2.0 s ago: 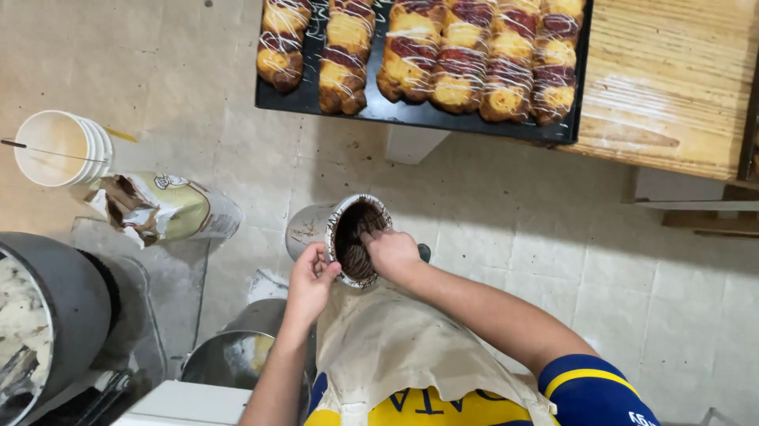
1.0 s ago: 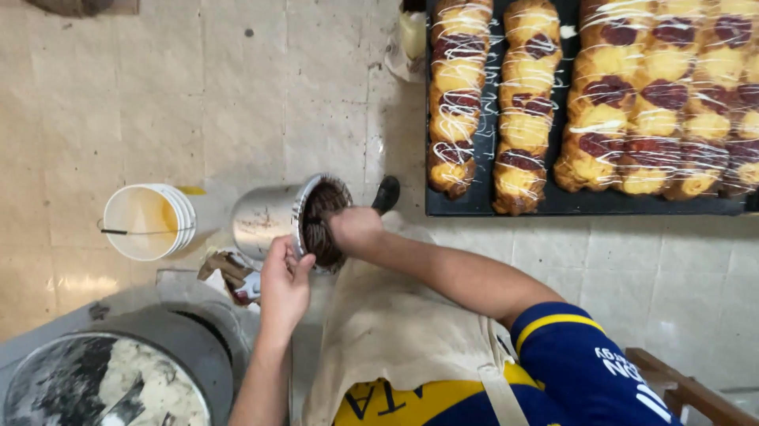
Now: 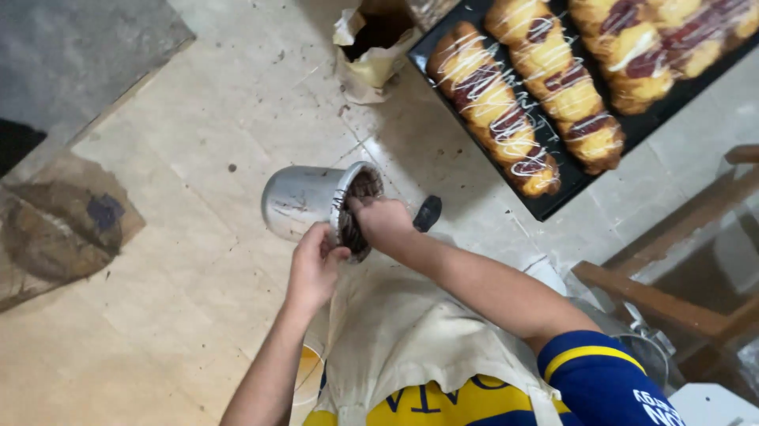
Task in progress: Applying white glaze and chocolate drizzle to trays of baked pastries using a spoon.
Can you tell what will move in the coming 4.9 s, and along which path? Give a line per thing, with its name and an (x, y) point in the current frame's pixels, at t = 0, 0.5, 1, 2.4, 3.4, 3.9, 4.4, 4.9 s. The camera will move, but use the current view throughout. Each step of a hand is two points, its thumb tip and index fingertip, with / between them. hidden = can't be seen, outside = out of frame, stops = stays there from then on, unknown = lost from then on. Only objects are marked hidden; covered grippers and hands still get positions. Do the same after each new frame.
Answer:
metal pot of chocolate: (323, 207) (325, 200) (330, 168) (353, 50) (453, 5) outside outside (440, 1)
black-handled spoon: hidden hidden hidden hidden (509, 4) outside outside outside
left hand: (347, 242)/(337, 242) (346, 237)/(333, 235) (342, 205)/(326, 200) (361, 115)/(346, 112) (391, 2)/outside outside outside (384, 2)/outside
right hand: (364, 215)/(354, 203) (348, 213)/(353, 218) (357, 185)/(354, 190) (391, 92)/(381, 75) (567, 6)/(547, 43) outside outside outside

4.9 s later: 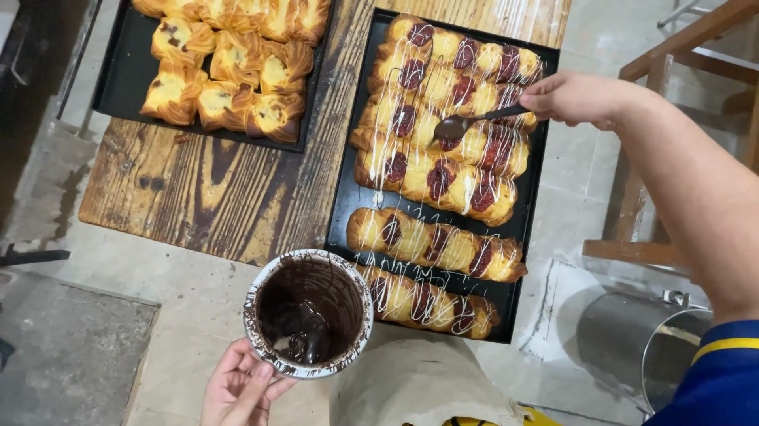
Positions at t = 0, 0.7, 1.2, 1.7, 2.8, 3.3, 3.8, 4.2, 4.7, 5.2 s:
metal pot of chocolate: (308, 314) (317, 305) (321, 300) (326, 299) (308, 306) (285, 340) (277, 351) (317, 344) (312, 341) (284, 333)
black-handled spoon: (482, 118) (526, 70) (535, 108) (541, 141) (332, 291) (334, 302) (337, 314) (339, 324) (436, 76) (453, 41)
left hand: (269, 369)/(264, 344) (277, 359)/(272, 333) (281, 354)/(276, 328) (288, 355)/(282, 330) (309, 329)/(296, 332) (312, 370)/(294, 381) (296, 395)/(274, 403) (281, 367)/(269, 368) (271, 388)/(268, 372) (244, 387)/(237, 379)
right hand: (521, 102)/(518, 107) (568, 68)/(558, 80) (577, 98)/(573, 110) (579, 124)/(573, 137) (352, 303)/(352, 285) (345, 321)/(332, 306) (305, 354)/(309, 350) (383, 312)/(388, 330) (476, 78)/(477, 99) (492, 38)/(488, 55)

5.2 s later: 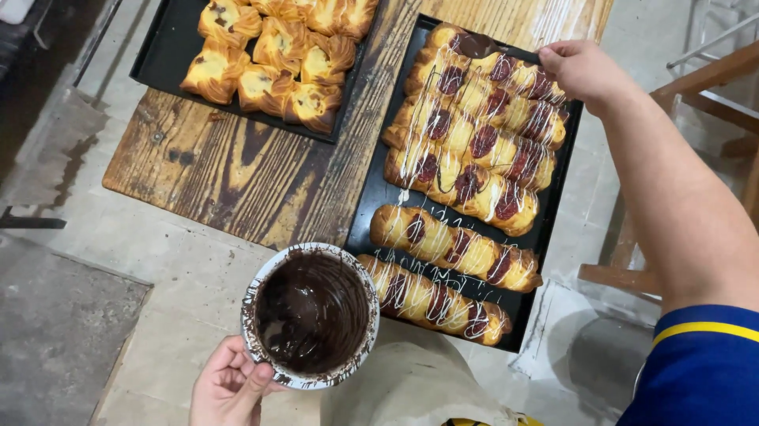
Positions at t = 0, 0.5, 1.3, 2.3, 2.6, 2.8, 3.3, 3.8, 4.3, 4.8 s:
metal pot of chocolate: (311, 316) (313, 315) (327, 311) (345, 305) (352, 300) (351, 298) (340, 309) (324, 317) (328, 302) (352, 268)
black-handled spoon: (502, 51) (500, 48) (538, 16) (579, 39) (603, 48) (612, 59) (519, 26) (503, 52) (482, 86) (424, 183)
left hand: (270, 365)/(261, 357) (273, 366)/(265, 346) (291, 361)/(282, 344) (308, 351)/(299, 333) (315, 347)/(304, 329) (312, 344)/(302, 334) (302, 362)/(292, 343) (286, 373)/(278, 359) (291, 354)/(281, 339) (355, 307)/(342, 300)
right hand: (541, 53)/(534, 69) (543, 46)/(540, 55) (577, 11)/(574, 32) (619, 36)/(620, 52) (643, 46)/(633, 62) (651, 57)/(650, 75) (552, 20)/(546, 20) (505, 23)/(502, 24) (520, 90)/(513, 106) (387, 271)/(380, 268)

